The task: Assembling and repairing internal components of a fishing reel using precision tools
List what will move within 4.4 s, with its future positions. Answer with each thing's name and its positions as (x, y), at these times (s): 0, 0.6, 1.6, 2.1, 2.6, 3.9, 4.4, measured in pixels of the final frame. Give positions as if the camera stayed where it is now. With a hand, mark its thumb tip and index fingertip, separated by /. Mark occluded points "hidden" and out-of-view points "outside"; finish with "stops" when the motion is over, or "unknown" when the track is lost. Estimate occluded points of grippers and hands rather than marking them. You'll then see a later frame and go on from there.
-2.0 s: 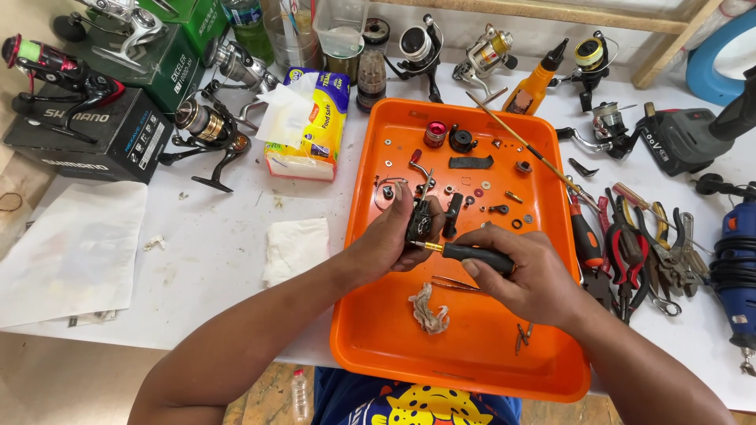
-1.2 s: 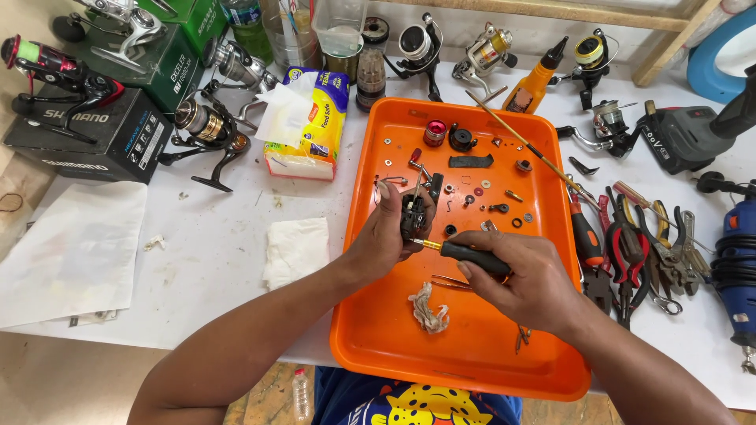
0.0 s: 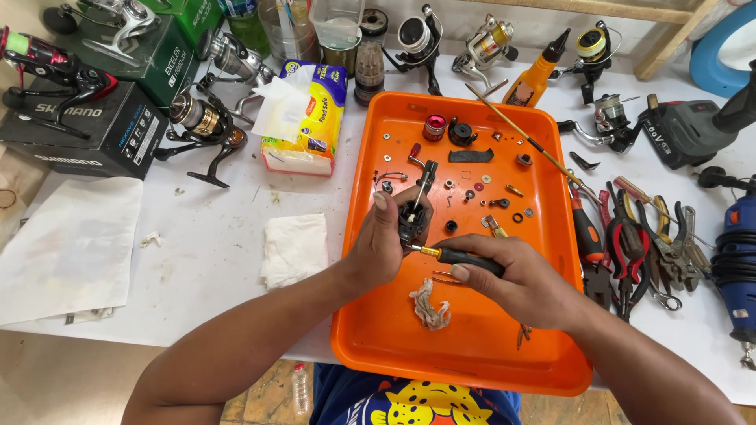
black fishing reel body: (413, 220) (405, 213) (396, 196) (404, 203) (406, 209) (407, 212) (415, 217)
black and orange screwdriver with gold collar: (461, 259) (451, 257) (458, 246) (454, 245) (455, 249) (472, 239) (469, 244)
left hand: (379, 188)/(429, 227) (369, 185)/(422, 224) (357, 157)/(415, 205) (367, 161)/(426, 212) (369, 170)/(425, 217) (367, 171)/(426, 218) (387, 182)/(433, 226)
right hand: (456, 261)/(433, 247) (445, 264)/(427, 237) (453, 251)/(437, 229) (443, 254)/(426, 228) (445, 251)/(432, 229) (462, 248)/(459, 221) (458, 249)/(459, 233)

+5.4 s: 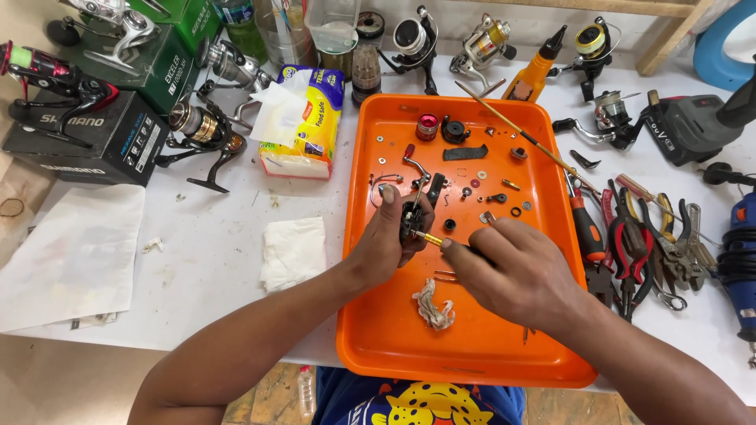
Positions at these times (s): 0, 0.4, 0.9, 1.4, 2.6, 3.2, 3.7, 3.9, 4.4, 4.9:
black fishing reel body: (411, 221) (422, 215) (408, 214) (415, 229) (418, 235) (419, 237) (419, 238) (416, 238) stops
black and orange screwdriver with gold collar: (461, 249) (483, 233) (495, 234) (501, 232) (488, 233) (483, 238) (480, 239) (476, 239) stops
left hand: (387, 186)/(427, 231) (410, 189)/(447, 196) (434, 232)/(444, 176) (439, 247)/(444, 213) (445, 249)/(450, 224) (446, 245)/(459, 214) (445, 244)/(461, 217) (449, 248)/(458, 218) (450, 252)/(447, 227) (447, 246)/(453, 232)
right hand: (460, 251)/(451, 251) (474, 246)/(476, 208) (495, 246)/(490, 214) (512, 227)/(497, 215) (485, 246)/(480, 219) (480, 250)/(474, 223) (478, 248)/(474, 224) (485, 234)/(467, 216) (477, 235)/(463, 223) (484, 249)/(472, 216)

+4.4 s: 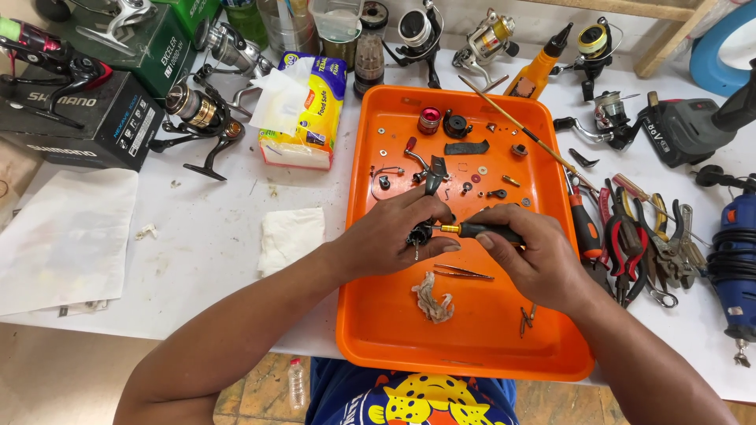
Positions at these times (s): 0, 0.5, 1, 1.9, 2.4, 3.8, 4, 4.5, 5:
left hand: (454, 244)/(451, 219) (451, 238)/(458, 224) (446, 235)/(455, 225) (444, 230)/(448, 226) (442, 231)/(449, 224) (457, 240)/(463, 203) (458, 239)/(465, 203) (461, 241)/(474, 197) (463, 247)/(478, 195)
right hand: (482, 228)/(467, 216) (488, 242)/(476, 209) (501, 213)/(474, 249) (502, 230)/(477, 228) (479, 247)/(480, 222) (494, 240)/(488, 201) (491, 243)/(484, 204) (483, 249)/(479, 208) (487, 255)/(485, 212)

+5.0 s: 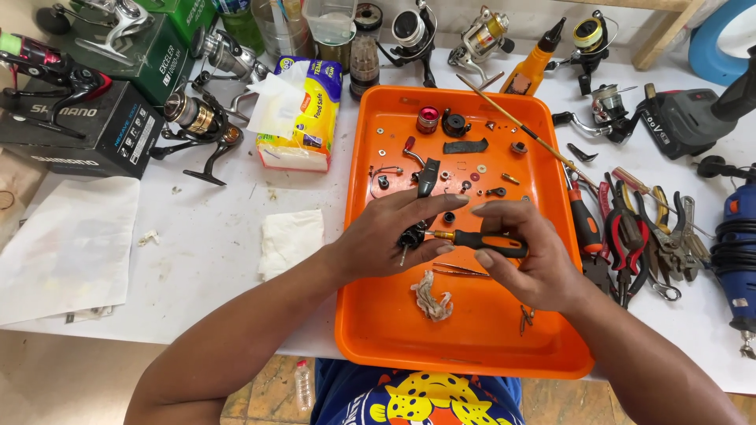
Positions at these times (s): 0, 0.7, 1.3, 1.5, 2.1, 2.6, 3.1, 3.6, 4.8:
left hand: (455, 244)/(469, 192) (453, 242)/(463, 193) (452, 241)/(461, 195) (451, 241)/(461, 193) (452, 243)/(461, 193) (451, 242)/(461, 191) (450, 240)/(459, 193) (448, 238)/(459, 195) (445, 239)/(452, 185)
right hand: (482, 252)/(479, 209) (505, 232)/(477, 212) (498, 240)/(481, 206) (480, 251)/(490, 199) (494, 243)/(482, 201) (509, 238)/(481, 201) (502, 244)/(486, 200) (491, 244)/(492, 196) (472, 240)/(457, 226)

